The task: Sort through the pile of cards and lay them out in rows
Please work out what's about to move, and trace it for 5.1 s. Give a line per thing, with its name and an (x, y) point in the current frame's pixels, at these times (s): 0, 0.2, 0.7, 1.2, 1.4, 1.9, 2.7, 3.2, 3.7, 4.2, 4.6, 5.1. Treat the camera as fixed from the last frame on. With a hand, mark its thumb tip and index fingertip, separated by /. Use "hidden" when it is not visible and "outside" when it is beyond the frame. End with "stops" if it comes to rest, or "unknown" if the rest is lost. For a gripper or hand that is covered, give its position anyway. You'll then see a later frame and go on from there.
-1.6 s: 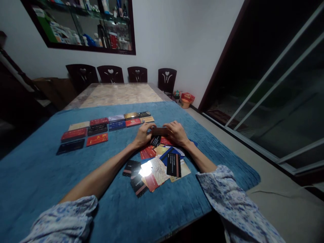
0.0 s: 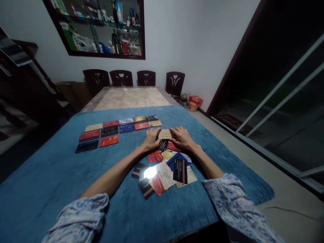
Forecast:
beige card: (165, 134) (165, 134) (159, 136) (148, 135) (143, 134) (129, 134) (106, 130) (96, 128) (92, 128) (91, 129) (90, 130) (92, 128)
left hand: (160, 139)/(162, 130) (159, 140)/(162, 131) (154, 140)/(157, 132) (144, 140)/(147, 133) (139, 140)/(142, 132) (126, 139)/(129, 132) (104, 136)/(107, 129) (94, 134)/(97, 128) (89, 133)/(92, 131) (87, 135)/(91, 135) (86, 135)/(91, 135) (84, 133)/(91, 130)
right hand: (170, 139)/(169, 130) (170, 139)/(168, 130) (165, 140)/(164, 133) (156, 139)/(154, 134) (151, 138)/(149, 132) (139, 138)/(137, 133) (117, 133)/(117, 130) (107, 130)/(107, 128) (101, 128)/(103, 128) (100, 129)/(102, 129) (101, 129)/(102, 130) (100, 129)/(100, 127)

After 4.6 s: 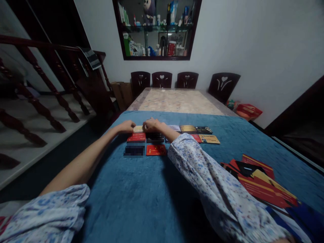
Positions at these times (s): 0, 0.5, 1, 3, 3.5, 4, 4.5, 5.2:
black card with white text: hidden hidden hidden (224, 173) (224, 174) (217, 159) (218, 153) (211, 158)
left hand: (132, 132)/(135, 132) (130, 130)/(135, 127) (148, 125)/(146, 131) (219, 178)/(212, 174) (210, 169)/(207, 171) (201, 157)/(204, 156) (200, 157)/(203, 157) (200, 156)/(206, 152)
right hand: (145, 129)/(145, 129) (144, 129)/(144, 126) (154, 130)/(156, 131) (228, 166)/(217, 165) (221, 169)/(216, 165) (217, 160)/(217, 161) (219, 147)/(214, 144) (210, 155)/(206, 153)

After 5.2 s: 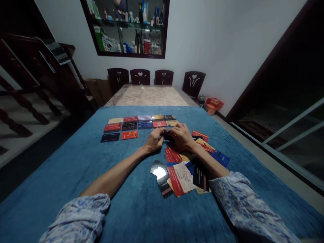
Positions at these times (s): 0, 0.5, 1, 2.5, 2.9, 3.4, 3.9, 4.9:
black card with white text: (166, 134) (167, 135) (167, 136) (166, 140) (164, 140) (150, 137) (133, 129) (125, 126)
left hand: (163, 136)/(167, 132) (158, 136)/(162, 132) (161, 141)/(164, 132) (165, 146)/(162, 141) (161, 145)/(160, 140) (146, 141)/(147, 135) (130, 134)/(132, 128) (124, 131)/(126, 127)
right hand: (169, 134)/(168, 133) (173, 137)/(168, 131) (173, 140)/(168, 130) (173, 142)/(170, 137) (170, 143)/(168, 138) (159, 141)/(155, 135) (142, 135)/(140, 127) (137, 129)/(136, 126)

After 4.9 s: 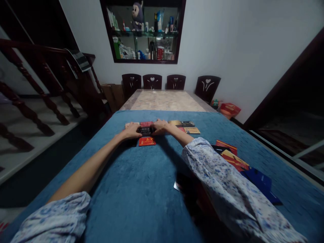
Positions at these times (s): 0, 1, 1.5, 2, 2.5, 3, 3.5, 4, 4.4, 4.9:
right hand: (153, 135)/(151, 131) (154, 135)/(152, 130) (154, 135)/(152, 131) (155, 134)/(153, 131) (155, 135)/(152, 131) (154, 131)/(152, 128) (173, 131)/(171, 132) (208, 139)/(204, 141) (224, 151)/(223, 152) (225, 157)/(220, 158)

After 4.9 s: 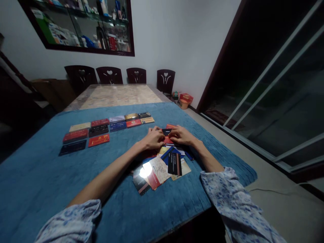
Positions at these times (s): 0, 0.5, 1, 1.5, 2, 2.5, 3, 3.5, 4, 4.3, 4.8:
red card with white text: (168, 140) (164, 134) (163, 130) (163, 128) (160, 130) (159, 132) (158, 132) (157, 132) (155, 133) (152, 134) (138, 134)
left hand: (164, 143)/(162, 144) (157, 133)/(158, 137) (154, 131)/(157, 131) (157, 133)/(157, 132) (153, 132)/(155, 128) (149, 132)/(154, 128) (149, 136)/(154, 131) (150, 136)/(154, 129) (148, 138)/(152, 129) (145, 139)/(148, 131) (132, 140)/(134, 133)
right hand: (171, 138)/(168, 140) (169, 137)/(166, 137) (169, 134)/(166, 133) (164, 134)/(161, 133) (165, 132)/(163, 133) (164, 132)/(162, 131) (165, 134)/(160, 129) (164, 135)/(160, 126) (160, 137)/(158, 128) (158, 138)/(155, 130) (147, 137)/(145, 133)

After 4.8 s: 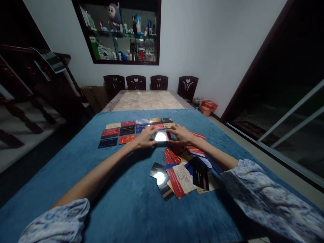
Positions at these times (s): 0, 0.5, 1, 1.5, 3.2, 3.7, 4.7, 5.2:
red card with white text: (161, 136) (143, 130) (130, 123) (126, 122) (127, 124) stops
left hand: (155, 142)/(158, 135) (138, 135)/(141, 130) (127, 129)/(129, 125) (122, 126)/(124, 124) (124, 128)/(126, 126) (127, 122)/(128, 124) (154, 134)/(160, 135) (172, 139)/(177, 139)
right hand: (169, 141)/(168, 136) (152, 135)/(150, 130) (140, 127)/(138, 125) (135, 125)/(133, 123) (135, 126)/(133, 125) (136, 124)/(134, 122) (167, 129)/(167, 131) (191, 134)/(189, 136)

